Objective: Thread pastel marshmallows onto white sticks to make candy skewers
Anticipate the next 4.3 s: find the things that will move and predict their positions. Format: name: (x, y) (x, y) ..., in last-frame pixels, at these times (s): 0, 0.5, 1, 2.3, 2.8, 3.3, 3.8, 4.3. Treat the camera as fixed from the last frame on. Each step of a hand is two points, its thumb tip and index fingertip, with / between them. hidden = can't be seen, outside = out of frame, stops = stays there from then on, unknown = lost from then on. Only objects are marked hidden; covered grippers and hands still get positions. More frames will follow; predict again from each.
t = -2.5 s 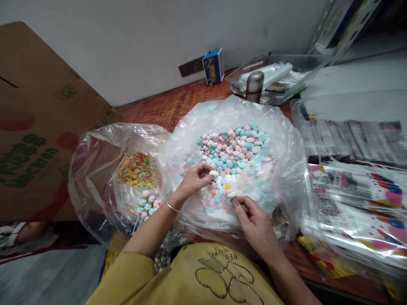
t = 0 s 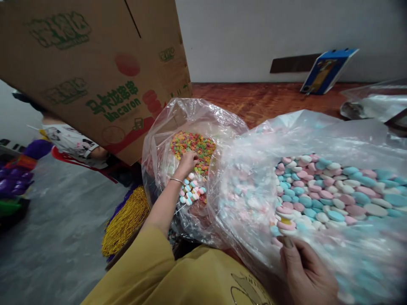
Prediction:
marshmallow candy skewer on white stick: (286, 225) (285, 225) (285, 225) (271, 218) (278, 224) (281, 225) (281, 221) (297, 228)
pink and white marshmallow: (285, 213) (283, 213) (283, 213) (268, 205) (278, 211) (277, 211) (282, 209) hidden
green gummy candy: hidden hidden (199, 153) (268, 197) (286, 207) (284, 206) hidden hidden
left hand: (198, 162)/(200, 161) (198, 156)/(199, 155) (201, 157)/(200, 156) (269, 202)/(261, 197) (279, 209)/(268, 203) (287, 206)/(275, 201) (295, 198)/(288, 205) (312, 205)/(299, 215)
right hand: (282, 241)/(279, 241) (281, 242)/(278, 240) (283, 242)/(278, 242) (276, 236)/(269, 244) (281, 236)/(268, 239) (285, 239)/(273, 243) (284, 239)/(272, 237) (296, 243)/(280, 236)

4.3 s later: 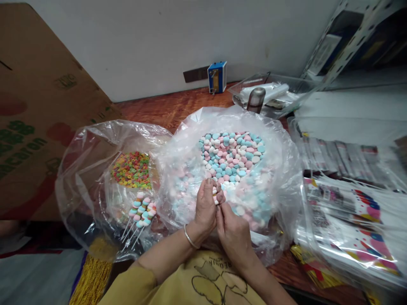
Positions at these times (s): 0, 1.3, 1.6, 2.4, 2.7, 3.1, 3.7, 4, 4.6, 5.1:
marshmallow candy skewer on white stick: (216, 197) (229, 187) (229, 187) (243, 185) (243, 188) (237, 187) (230, 191) (223, 205) (225, 204) (224, 208)
pink and white marshmallow: hidden (227, 180) (228, 179) (241, 177) (238, 178) (234, 179) (228, 181) (218, 197) (221, 195) (221, 199)
blue and white marshmallow: hidden hidden hidden (230, 178) (228, 195) (224, 195) (213, 185) (210, 181) (212, 183) (215, 186)
left hand: (212, 177)/(214, 188) (211, 136)/(212, 136) (213, 138)/(211, 139) (236, 184)/(231, 175) (233, 203)/(231, 191) (225, 201)/(224, 189) (216, 188)/(212, 182) (211, 184)/(207, 178) (215, 186)/(210, 180) (217, 189)/(215, 182)
right hand: (219, 208)/(214, 209) (233, 199)/(230, 205) (233, 199)/(229, 205) (244, 198)/(240, 199) (231, 200)/(233, 202) (228, 199)/(228, 200) (232, 204)/(225, 210) (227, 219)/(222, 225) stops

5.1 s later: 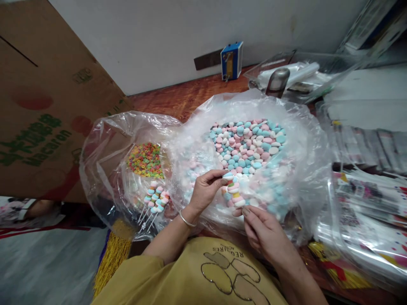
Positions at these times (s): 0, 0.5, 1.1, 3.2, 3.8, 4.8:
marshmallow candy skewer on white stick: (237, 199) (234, 194) (231, 194) (148, 195) (144, 192) (144, 192)
left hand: (230, 180)/(228, 173) (224, 170)/(222, 171) (223, 169)/(227, 174) (146, 186)/(145, 183) (232, 225)/(235, 221) (229, 210)/(230, 210)
right hand: (241, 208)/(232, 214) (234, 204)/(229, 213) (234, 207)/(232, 217) (271, 221)/(270, 216) (254, 224)/(256, 234) (243, 219)/(237, 218)

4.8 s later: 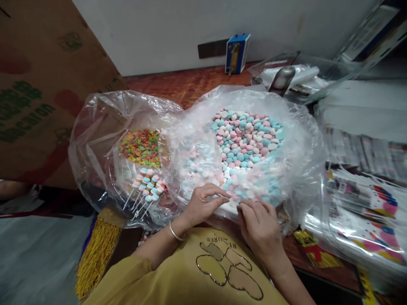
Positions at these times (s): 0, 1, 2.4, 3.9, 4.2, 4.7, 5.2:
white skewer stick: (234, 200) (259, 196) (251, 184) (247, 180) (244, 181) (225, 201) (215, 186)
pink and white marshmallow: hidden hidden hidden (243, 164) (241, 166) (220, 178) (212, 177)
left hand: (229, 199)/(230, 199) (225, 149)/(228, 151) (222, 136)/(222, 133) (251, 168)/(246, 162) (248, 170)/(245, 165) (181, 168)/(184, 157) (144, 151)/(145, 150)
right hand: (241, 208)/(236, 207) (260, 202)/(256, 195) (257, 196)/(251, 189) (251, 187)/(242, 174) (247, 186)/(241, 178) (218, 184)/(223, 186) (210, 185)/(216, 188)

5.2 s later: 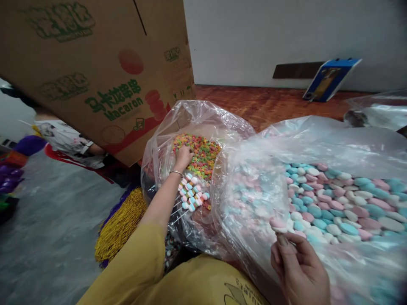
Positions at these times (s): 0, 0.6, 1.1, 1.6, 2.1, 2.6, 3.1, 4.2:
white skewer stick: (281, 239) (268, 239) (305, 266) (305, 266) (310, 266) (321, 267) (350, 272) (351, 269)
pink and white marshmallow: (279, 225) (265, 225) (300, 249) (301, 251) (306, 251) (319, 253) (349, 259) (350, 256)
green gummy candy: hidden (232, 183) (295, 227) (300, 236) (303, 240) (325, 244) (348, 248) (348, 243)
left hand: (193, 155)/(193, 154) (234, 180)/(228, 175) (304, 236)/(291, 221) (306, 235)/(293, 222) (308, 243)/(303, 236) (337, 247)/(321, 242) (292, 196)/(291, 196) (337, 210)/(321, 197)
right hand: (277, 236)/(278, 239) (267, 240)/(261, 241) (309, 265)/(294, 260) (308, 265)/(296, 260) (308, 262)/(298, 268) (322, 271)/(305, 265) (353, 276)/(334, 278) (358, 274)/(332, 265)

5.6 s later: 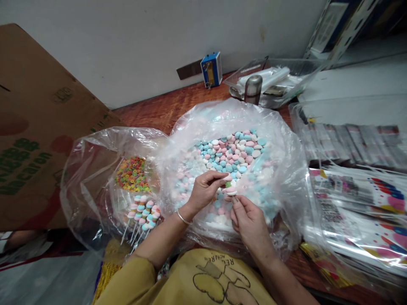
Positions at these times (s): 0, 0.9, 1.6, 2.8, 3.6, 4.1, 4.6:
white skewer stick: (233, 199) (220, 200) (221, 201) (206, 214) stops
pink and white marshmallow: (231, 191) (217, 194) (218, 195) (204, 207) stops
green gummy candy: (228, 185) (215, 189) (214, 190) (200, 201) (202, 202) (202, 204) hidden
pink and white marshmallow: (227, 178) (213, 183) (213, 183) (198, 196) (200, 196) (199, 198) (203, 198)
orange gummy candy: hidden hidden (135, 172) (192, 191) (192, 193) (193, 194) hidden
left hand: (226, 180)/(228, 176) (133, 173)/(135, 171) (136, 173)/(137, 173) (191, 194)/(190, 190) (192, 193)/(190, 191) (193, 196)/(193, 188) (198, 190)/(203, 189)
right hand: (231, 196)/(225, 200) (213, 206)/(220, 213) (215, 207)/(220, 213) (205, 216)/(207, 227) (207, 217)/(207, 226) (208, 218)/(210, 231) (210, 216)/(210, 226)

